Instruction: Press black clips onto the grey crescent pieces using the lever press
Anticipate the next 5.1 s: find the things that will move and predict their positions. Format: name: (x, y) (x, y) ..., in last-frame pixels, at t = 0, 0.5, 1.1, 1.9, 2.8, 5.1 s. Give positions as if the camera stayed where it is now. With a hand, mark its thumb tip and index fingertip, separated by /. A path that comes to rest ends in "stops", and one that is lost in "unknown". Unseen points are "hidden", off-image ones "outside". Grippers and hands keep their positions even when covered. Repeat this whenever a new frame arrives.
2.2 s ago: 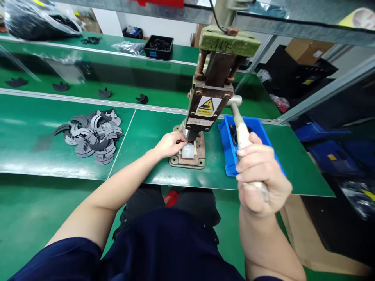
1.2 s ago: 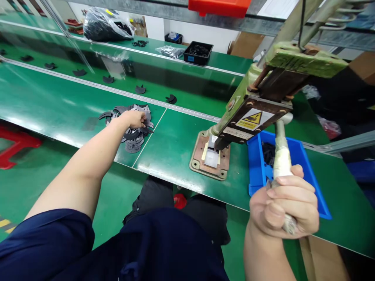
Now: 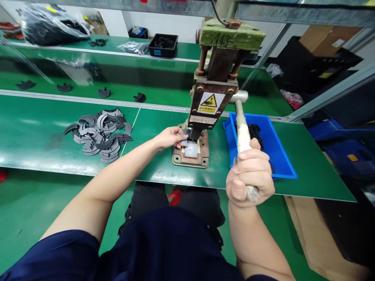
grey crescent piece: hidden hidden hidden (108, 129) (169, 135) (181, 138)
left hand: (192, 137)/(182, 137) (195, 140)/(185, 137) (147, 146)/(147, 143) (112, 135)/(112, 131) (179, 141)/(174, 136) (190, 137)/(184, 141)
right hand: (234, 178)/(235, 180) (236, 179)/(236, 181) (234, 178)/(240, 180) (235, 178)/(239, 181) (235, 177)/(237, 181) (249, 176)/(266, 163)

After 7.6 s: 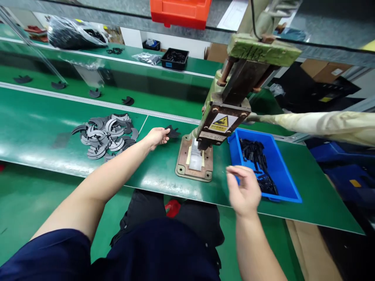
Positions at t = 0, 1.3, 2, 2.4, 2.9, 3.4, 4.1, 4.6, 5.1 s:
tape-wrapped press lever: (316, 124) (316, 124) (316, 124) (316, 124) hidden hidden (252, 161) stops
grey crescent piece: (172, 133) (164, 114) stops
grey crescent piece: (171, 131) (151, 106) stops
grey crescent piece: hidden hidden hidden hidden hidden hidden (132, 134) (159, 142) (176, 148)
small black clip: hidden (247, 165) (197, 182) (191, 157) (197, 152) stops
left hand: (173, 128)/(167, 133) (178, 150)/(175, 148) (199, 188)/(198, 182) (195, 167)/(192, 158) (195, 154)/(194, 154) (195, 154)/(195, 155) (135, 136)/(130, 132) (157, 143)/(160, 137) (179, 150)/(174, 150)
right hand: (229, 177)/(229, 169) (254, 168)/(252, 163) (203, 183)/(202, 177) (229, 170)/(228, 162) unknown

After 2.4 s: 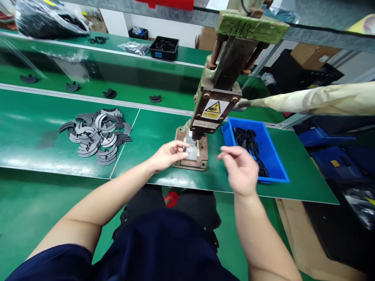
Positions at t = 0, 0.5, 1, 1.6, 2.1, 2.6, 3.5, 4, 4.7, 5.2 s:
tape-wrapped press lever: (313, 101) hidden hidden (243, 143) (243, 142) (246, 144) (248, 144) (249, 144) (239, 142) (239, 143)
grey crescent piece: hidden hidden hidden (125, 128) (153, 135) (171, 140) (187, 142) stops
grey crescent piece: hidden hidden hidden hidden hidden hidden hidden hidden (105, 158) (116, 150)
left hand: (190, 156)/(188, 148) (190, 144)/(190, 144) (190, 144)/(190, 145) (128, 130)/(122, 126) (152, 136)/(154, 130) (175, 142)/(169, 142) (195, 144)/(188, 141) unknown

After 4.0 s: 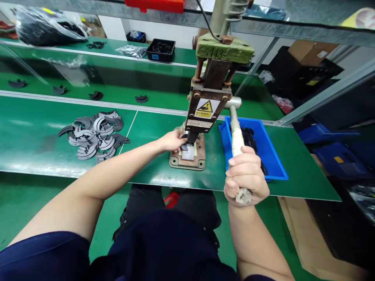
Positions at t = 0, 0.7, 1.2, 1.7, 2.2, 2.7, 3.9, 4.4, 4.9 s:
tape-wrapped press lever: (238, 141) (231, 140) (230, 140) (229, 140) (230, 141) (230, 141) (228, 140) (227, 139) (299, 95)
grey crescent piece: hidden (103, 160) (114, 152) (141, 169) (152, 157) (180, 140) (180, 140) (179, 141) (169, 145)
right hand: (227, 180)/(230, 183) (227, 179)/(236, 180) (227, 180)/(235, 182) (227, 178)/(232, 183) (228, 178)/(230, 182) (227, 179)/(231, 183) (228, 179)/(230, 183) (229, 179)/(230, 183) (249, 138)/(264, 121)

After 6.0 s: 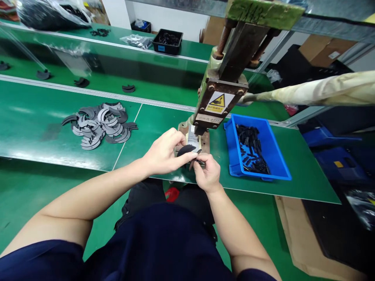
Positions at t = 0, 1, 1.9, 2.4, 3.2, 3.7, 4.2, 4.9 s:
tape-wrapped press lever: (313, 92) (313, 92) (313, 92) (313, 92) (313, 92) (313, 92) (277, 116) (246, 136)
grey crescent piece: (194, 162) (166, 102) (152, 93) stops
grey crescent piece: (186, 151) (165, 100) (152, 91) stops
small black clip: hidden hidden hidden (252, 144) (198, 162) (188, 138) (194, 138) (194, 139)
left hand: (194, 154)/(184, 147) (165, 100)/(163, 101) (171, 125)/(166, 126) (179, 138)/(177, 136) (191, 168)/(200, 161) (184, 141)/(186, 141) (189, 139)/(194, 140) (140, 126)/(140, 122)
right hand: (195, 163)/(196, 159) (254, 161)/(254, 157) (240, 162)/(240, 159) (260, 142)/(261, 138) (203, 166)/(205, 158) (257, 146)/(276, 126) unknown

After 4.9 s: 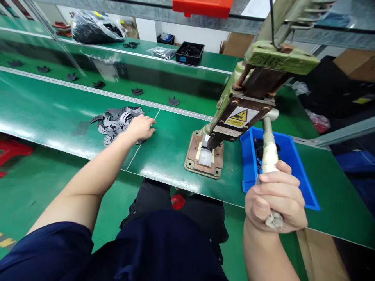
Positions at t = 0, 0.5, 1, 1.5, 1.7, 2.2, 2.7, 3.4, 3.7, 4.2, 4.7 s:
grey crescent piece: hidden (142, 136) (174, 142) (203, 148) (203, 147) (204, 149) (208, 150) stops
grey crescent piece: hidden hidden hidden hidden hidden hidden hidden (150, 130) (155, 128) (188, 146) (200, 144)
left hand: (156, 131)/(156, 127) (144, 142)/(142, 135) (177, 147)/(167, 145) (209, 146)/(200, 144) (210, 148)/(201, 144) (211, 149)/(204, 144) (166, 136)/(165, 134) (149, 134)/(151, 127) (156, 130)/(157, 127) (190, 148)/(186, 147) (204, 147)/(198, 145)

